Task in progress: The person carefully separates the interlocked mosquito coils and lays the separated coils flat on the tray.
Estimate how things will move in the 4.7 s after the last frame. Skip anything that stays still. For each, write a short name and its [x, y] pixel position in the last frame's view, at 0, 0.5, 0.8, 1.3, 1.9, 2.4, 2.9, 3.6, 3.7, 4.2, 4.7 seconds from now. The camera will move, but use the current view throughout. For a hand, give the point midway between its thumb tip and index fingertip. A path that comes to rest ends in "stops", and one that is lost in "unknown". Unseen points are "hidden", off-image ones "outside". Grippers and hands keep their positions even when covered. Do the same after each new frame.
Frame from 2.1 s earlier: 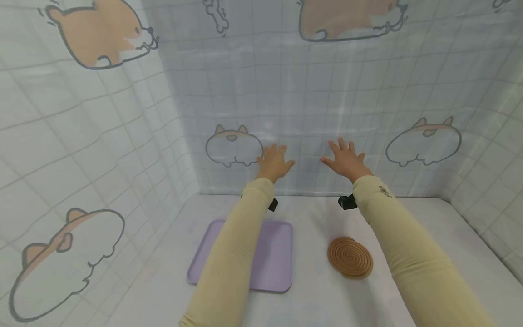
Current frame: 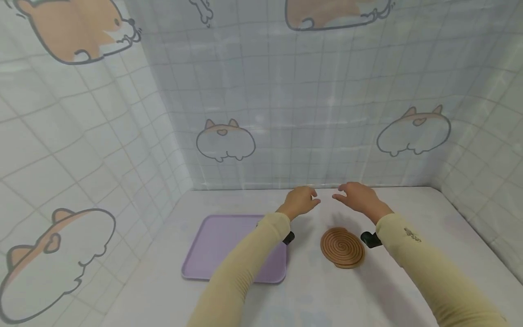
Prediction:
brown spiral mosquito coil: [342, 247] [342, 247] [342, 247] [342, 247] [343, 247] [343, 247] [343, 246] [328, 221] [325, 219] [314, 203] [309, 200]
brown spiral mosquito coil: [343, 248] [343, 248] [343, 248] [343, 248] [344, 247] [344, 248] [344, 247] [329, 222] [326, 220] [314, 203] [309, 200]
left hand: [312, 200] [321, 224] [321, 233] [323, 239] [325, 237] [324, 235] [325, 234] [307, 211] [304, 209] [290, 201] [282, 201]
right hand: [332, 195] [340, 222] [345, 236] [345, 247] [344, 247] [345, 246] [345, 243] [338, 222] [336, 220] [325, 206] [320, 200]

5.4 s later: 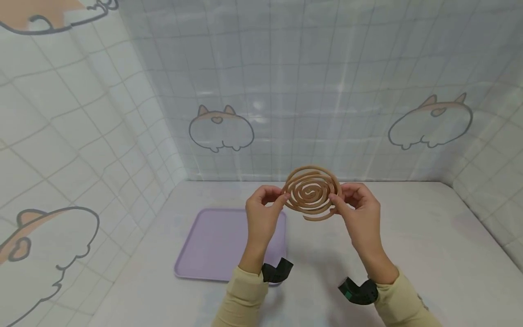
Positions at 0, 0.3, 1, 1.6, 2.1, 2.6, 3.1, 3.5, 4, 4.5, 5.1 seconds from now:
left hand: [279, 194] [280, 194] [290, 185] [293, 187] [293, 188] [295, 192] [294, 195] [295, 193] stops
right hand: [328, 192] [329, 192] [326, 192] [319, 191] [317, 187] [319, 185] stops

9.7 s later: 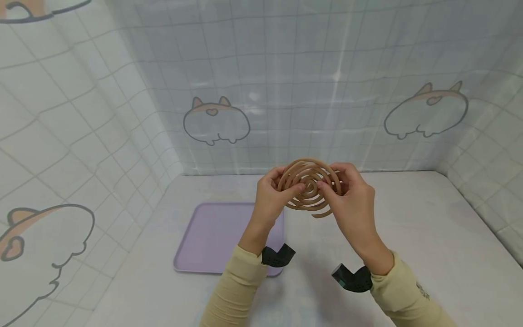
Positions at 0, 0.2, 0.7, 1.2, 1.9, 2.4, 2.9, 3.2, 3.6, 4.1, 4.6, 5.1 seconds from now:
brown spiral mosquito coil: [304, 186] [305, 186] [305, 186] [306, 188] [305, 191] [300, 198] [300, 196] [307, 194] [308, 191] [309, 190] [302, 198] [299, 196]
brown spiral mosquito coil: [311, 187] [312, 187] [313, 187] [312, 190] [314, 192] [310, 198] [315, 197] [317, 196] [317, 192] [318, 192] [315, 199] [321, 201]
left hand: [294, 178] [294, 178] [294, 180] [292, 182] [284, 178] [310, 197] [294, 190] [291, 186] [291, 189] [288, 184] [300, 196] [289, 190]
right hand: [316, 177] [318, 176] [316, 177] [310, 182] [308, 180] [303, 186] [310, 184] [312, 183] [312, 182] [312, 181] [307, 186] [316, 187]

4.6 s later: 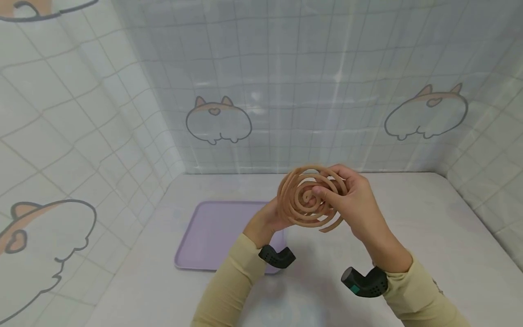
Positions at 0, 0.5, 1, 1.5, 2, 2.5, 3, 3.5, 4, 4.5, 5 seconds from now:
brown spiral mosquito coil: [304, 196] [300, 194] [295, 188] [288, 179] [288, 182] [287, 184] [279, 186] [258, 191] [219, 212] [209, 221] [209, 228]
brown spiral mosquito coil: [316, 197] [323, 199] [330, 193] [323, 179] [324, 180] [326, 182] [330, 184] [336, 188] [340, 190] stops
left hand: [301, 194] [290, 188] [273, 182] [264, 176] [263, 177] [262, 180] [253, 181] [231, 187] [200, 209] [190, 227] [197, 245]
right hand: [309, 185] [318, 185] [328, 182] [336, 183] [339, 182] [340, 183] [345, 183] [354, 186] [357, 191] stops

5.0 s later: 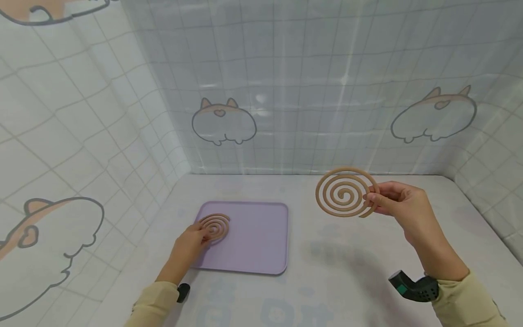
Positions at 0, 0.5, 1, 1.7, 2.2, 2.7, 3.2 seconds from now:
brown spiral mosquito coil: [346, 193] [346, 193] [341, 195] [285, 207] [259, 222] [255, 230] hidden
left hand: [201, 244] [202, 248] [203, 248] [210, 231] [220, 215] [228, 219] unknown
right hand: [362, 195] [362, 196] [356, 197] [297, 207] [267, 221] [262, 228] unknown

